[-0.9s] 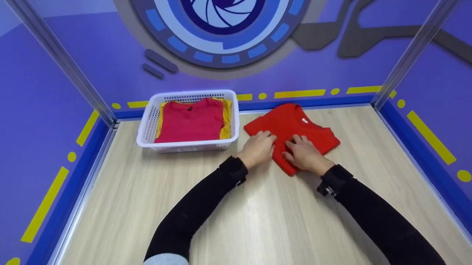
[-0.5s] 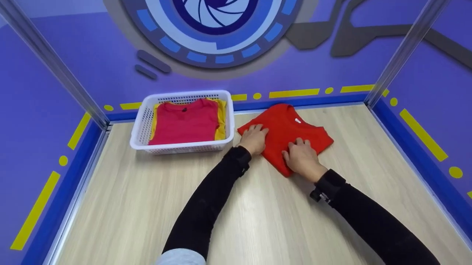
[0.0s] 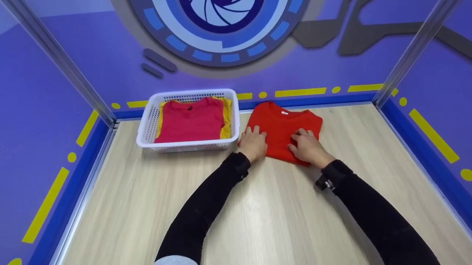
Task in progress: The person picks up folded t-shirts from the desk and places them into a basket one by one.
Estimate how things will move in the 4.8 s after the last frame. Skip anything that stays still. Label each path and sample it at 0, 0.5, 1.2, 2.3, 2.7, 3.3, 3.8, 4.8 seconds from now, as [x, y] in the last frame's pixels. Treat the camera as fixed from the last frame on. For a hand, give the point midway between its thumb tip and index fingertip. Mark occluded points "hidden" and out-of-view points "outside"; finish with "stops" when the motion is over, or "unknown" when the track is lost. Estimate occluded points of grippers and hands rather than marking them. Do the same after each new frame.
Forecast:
red folded t-shirt: [282, 133] [275, 134] [274, 142] [273, 164] [272, 168] [273, 169] [275, 174] [276, 167]
left hand: [269, 143] [263, 143] [261, 152] [258, 173] [252, 166] [245, 143] [244, 156] [244, 145]
right hand: [292, 144] [288, 133] [287, 145] [287, 168] [288, 164] [293, 143] [294, 149] [304, 142]

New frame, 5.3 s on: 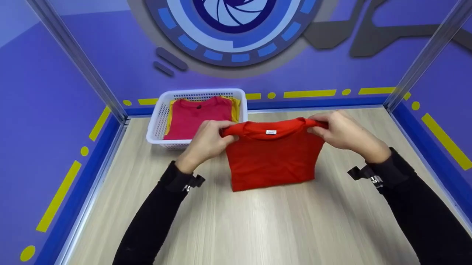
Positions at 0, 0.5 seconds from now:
red folded t-shirt: [274, 154] [241, 142]
left hand: [241, 136] [207, 127]
right hand: [309, 133] [280, 126]

